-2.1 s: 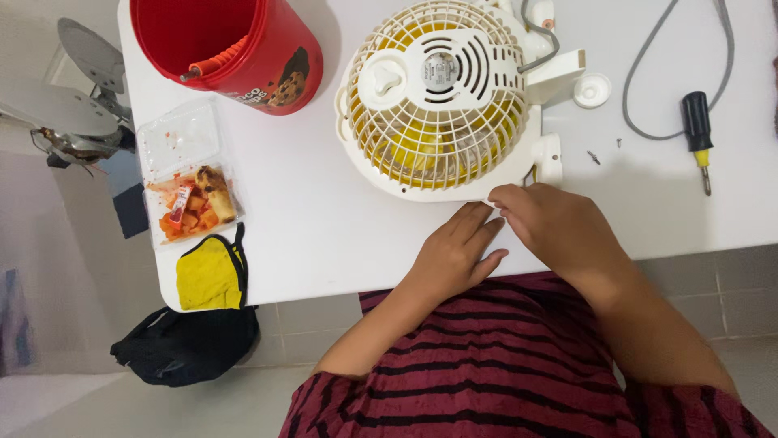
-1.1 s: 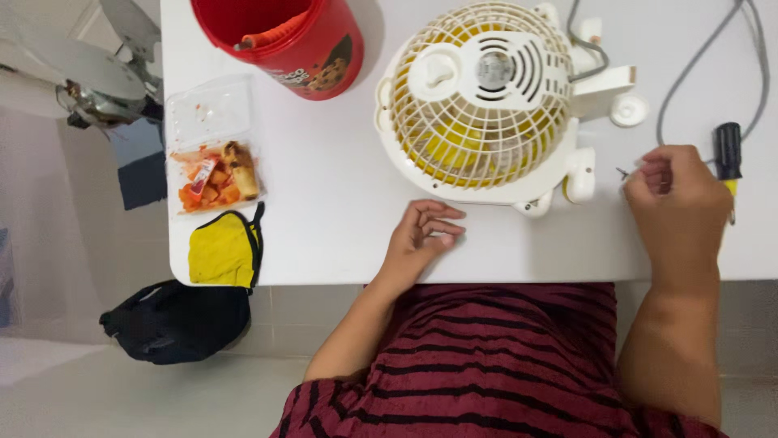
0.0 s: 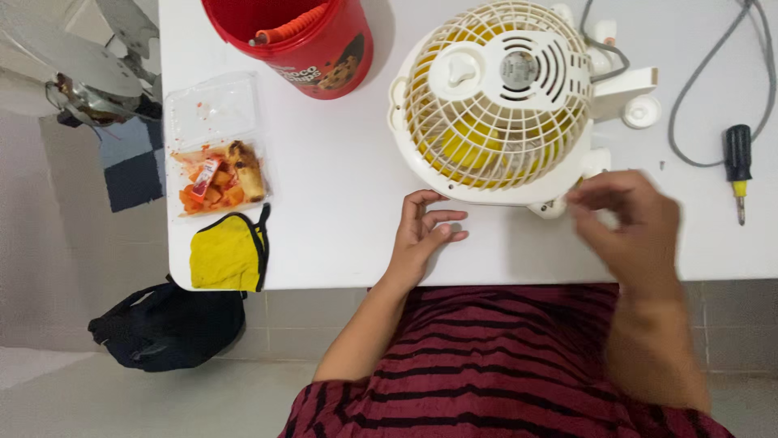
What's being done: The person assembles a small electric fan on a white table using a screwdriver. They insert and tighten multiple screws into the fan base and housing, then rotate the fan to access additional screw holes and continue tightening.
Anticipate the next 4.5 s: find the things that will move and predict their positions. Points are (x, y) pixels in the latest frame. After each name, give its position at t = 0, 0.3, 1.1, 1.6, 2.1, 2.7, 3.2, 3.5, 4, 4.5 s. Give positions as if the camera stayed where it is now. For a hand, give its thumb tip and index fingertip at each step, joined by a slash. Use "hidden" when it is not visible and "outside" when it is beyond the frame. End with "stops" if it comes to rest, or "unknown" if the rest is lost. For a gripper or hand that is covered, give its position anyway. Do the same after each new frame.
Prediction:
black and yellow screwdriver: (739, 168) (739, 168) (739, 168) (739, 168) (739, 168) (753, 160) (641, 182) (602, 188) (595, 190) (586, 201)
small metal screw: (566, 198) (451, 191) (445, 180) (448, 183) stops
left hand: (449, 226)/(439, 196) (446, 227)/(433, 191) (448, 233)/(437, 192) (445, 231)/(435, 194) (449, 230)/(438, 193) (478, 240)/(473, 210) (536, 222)/(546, 215) stops
right hand: (575, 202)/(584, 189) (458, 201)/(460, 192) (452, 190)/(451, 175) (448, 199)/(445, 182) (483, 204)/(490, 196) (737, 175)/outside (618, 191)/(706, 161) (580, 199)/(652, 167) (576, 201)/(642, 168) (562, 212)/(629, 179)

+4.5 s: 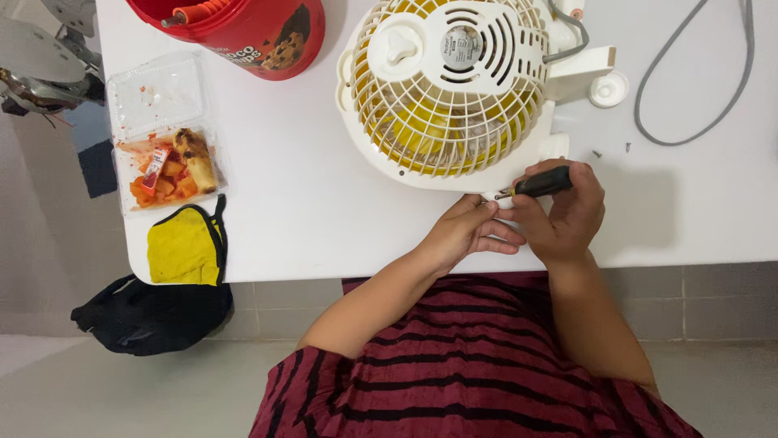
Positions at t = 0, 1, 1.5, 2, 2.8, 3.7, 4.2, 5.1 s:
right hand: (515, 196)/(577, 161) (524, 185)/(560, 163) (519, 185)/(556, 162) (530, 191)/(558, 168) (509, 194)/(554, 168) (505, 203)/(541, 178) (532, 189)/(541, 178) (517, 194)/(546, 175)

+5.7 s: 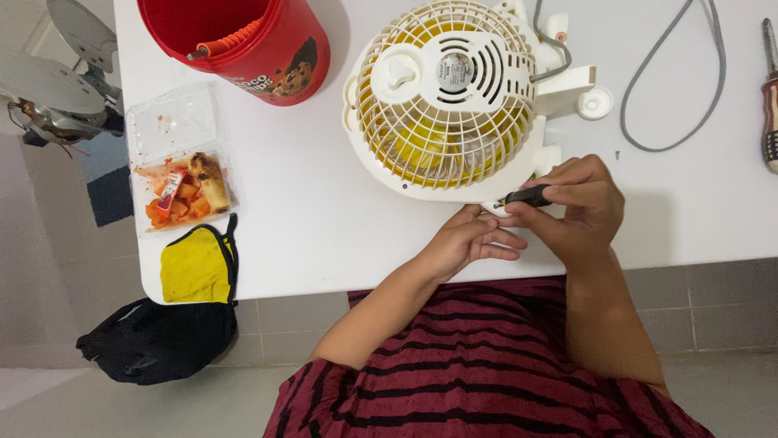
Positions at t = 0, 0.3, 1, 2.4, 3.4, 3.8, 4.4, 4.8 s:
white electric fan with yellow blades: (446, 101) (446, 101) (446, 101) (463, 99) (447, 95) (441, 95) stops
black and yellow screwdriver: (525, 197) (517, 203) (513, 200) (491, 209) (509, 200) hidden hidden hidden
small metal screw: (495, 206) (496, 205) hidden (478, 206) (493, 202) (517, 185) stops
left hand: (492, 220)/(508, 210) (492, 219)/(506, 209) (492, 222)/(505, 214) (481, 237)/(497, 203) (476, 124)/(467, 24) (484, 138)/(450, 40) stops
right hand: (508, 206)/(546, 190) (505, 213)/(539, 198) (492, 207)/(529, 195) (525, 211)/(517, 207) (555, 202)/(540, 184) (569, 192)/(560, 183) (531, 200)/(545, 184) (565, 183)/(576, 172)

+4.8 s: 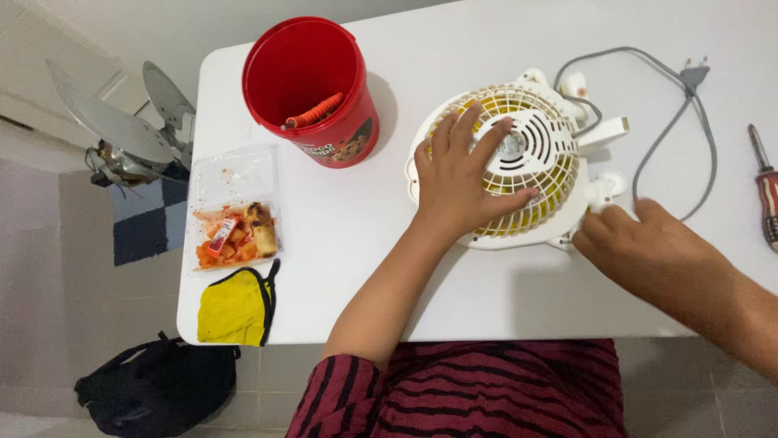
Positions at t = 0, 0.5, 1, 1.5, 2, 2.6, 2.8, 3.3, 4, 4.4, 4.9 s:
black and yellow screwdriver: hidden (573, 237) (584, 238) (588, 237) (625, 231) (608, 238) (605, 240) hidden hidden (556, 251) (534, 270)
small metal screw: (562, 240) (566, 239) (569, 239) (575, 238) (581, 238) (577, 238) (577, 238) hidden hidden hidden (559, 239)
left hand: (535, 198)/(508, 123) (540, 195)/(515, 121) (540, 195)/(513, 123) (541, 195)/(514, 123) (538, 196)/(516, 123) (537, 196)/(515, 124) (539, 197)/(515, 123) (538, 196)/(514, 124) (534, 197)/(506, 126) (478, 213)/(470, 170) (481, 277)/(478, 267)
right hand: (605, 242)/(615, 234) (608, 230)/(614, 236) (607, 239)/(605, 236) (630, 251)/(611, 235) (618, 248)/(620, 223) (628, 247)/(616, 234) (624, 252)/(605, 234) (619, 246)/(614, 242) (615, 240)/(611, 236) (548, 261)/(557, 237) (526, 280)/(543, 260)

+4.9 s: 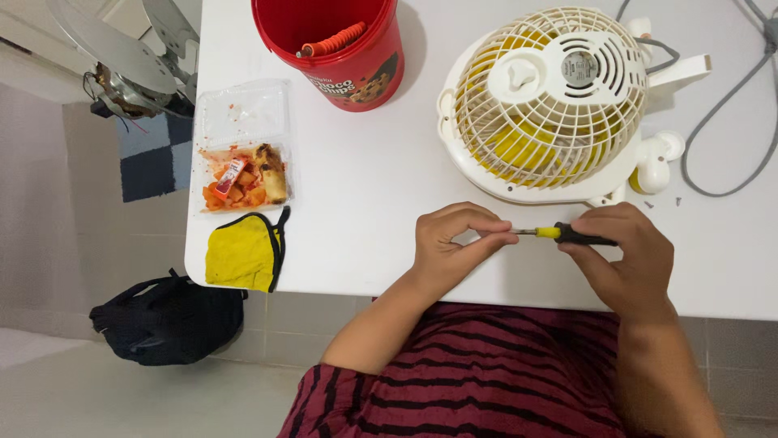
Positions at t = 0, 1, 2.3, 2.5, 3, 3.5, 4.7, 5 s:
black and yellow screwdriver: (569, 234) (547, 189) (553, 168) (545, 165) stops
left hand: (511, 237)/(509, 226) (494, 208)/(495, 182) (498, 213)/(499, 180) stops
right hand: (557, 244)/(582, 224) (556, 202)/(560, 192) (517, 182)/(574, 155) (542, 166)/(576, 156) (551, 166)/(564, 158) (526, 177)/(571, 159) (538, 171)/(566, 163) (549, 169)/(576, 162)

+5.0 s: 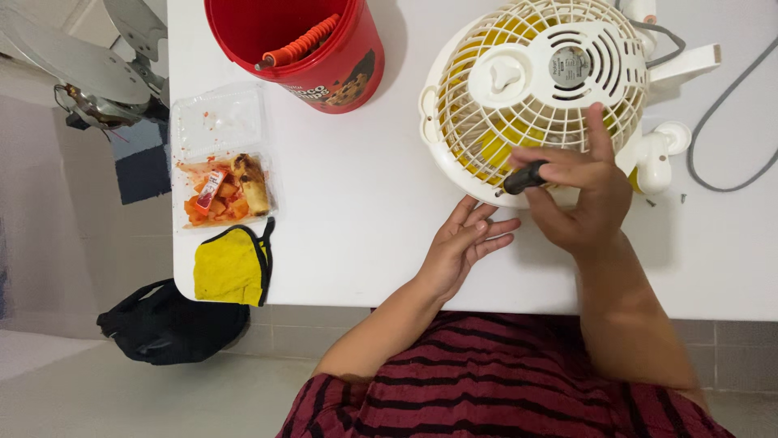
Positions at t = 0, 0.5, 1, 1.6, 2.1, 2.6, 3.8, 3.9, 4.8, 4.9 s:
black and yellow screwdriver: (523, 179) (523, 182) (524, 179) (523, 183) (520, 181) (518, 181) (503, 188) (498, 184) stops
left hand: (483, 222)/(484, 184) (483, 222)/(485, 183) (483, 221)/(486, 184) (482, 221)/(485, 184) (482, 219)/(485, 183) (483, 218)/(486, 185) (455, 188)/(430, 133) (466, 158)/(445, 94) (529, 117)/(518, 28) (529, 120)/(519, 31)
right hand: (529, 179)/(555, 174) (500, 196)/(547, 176) (526, 182)/(554, 174) (504, 185)/(548, 174) (523, 186)/(549, 178) (511, 189)/(547, 175) (497, 207)/(523, 191) (508, 199)/(516, 185) (504, 201)/(504, 177) (532, 193)/(518, 172)

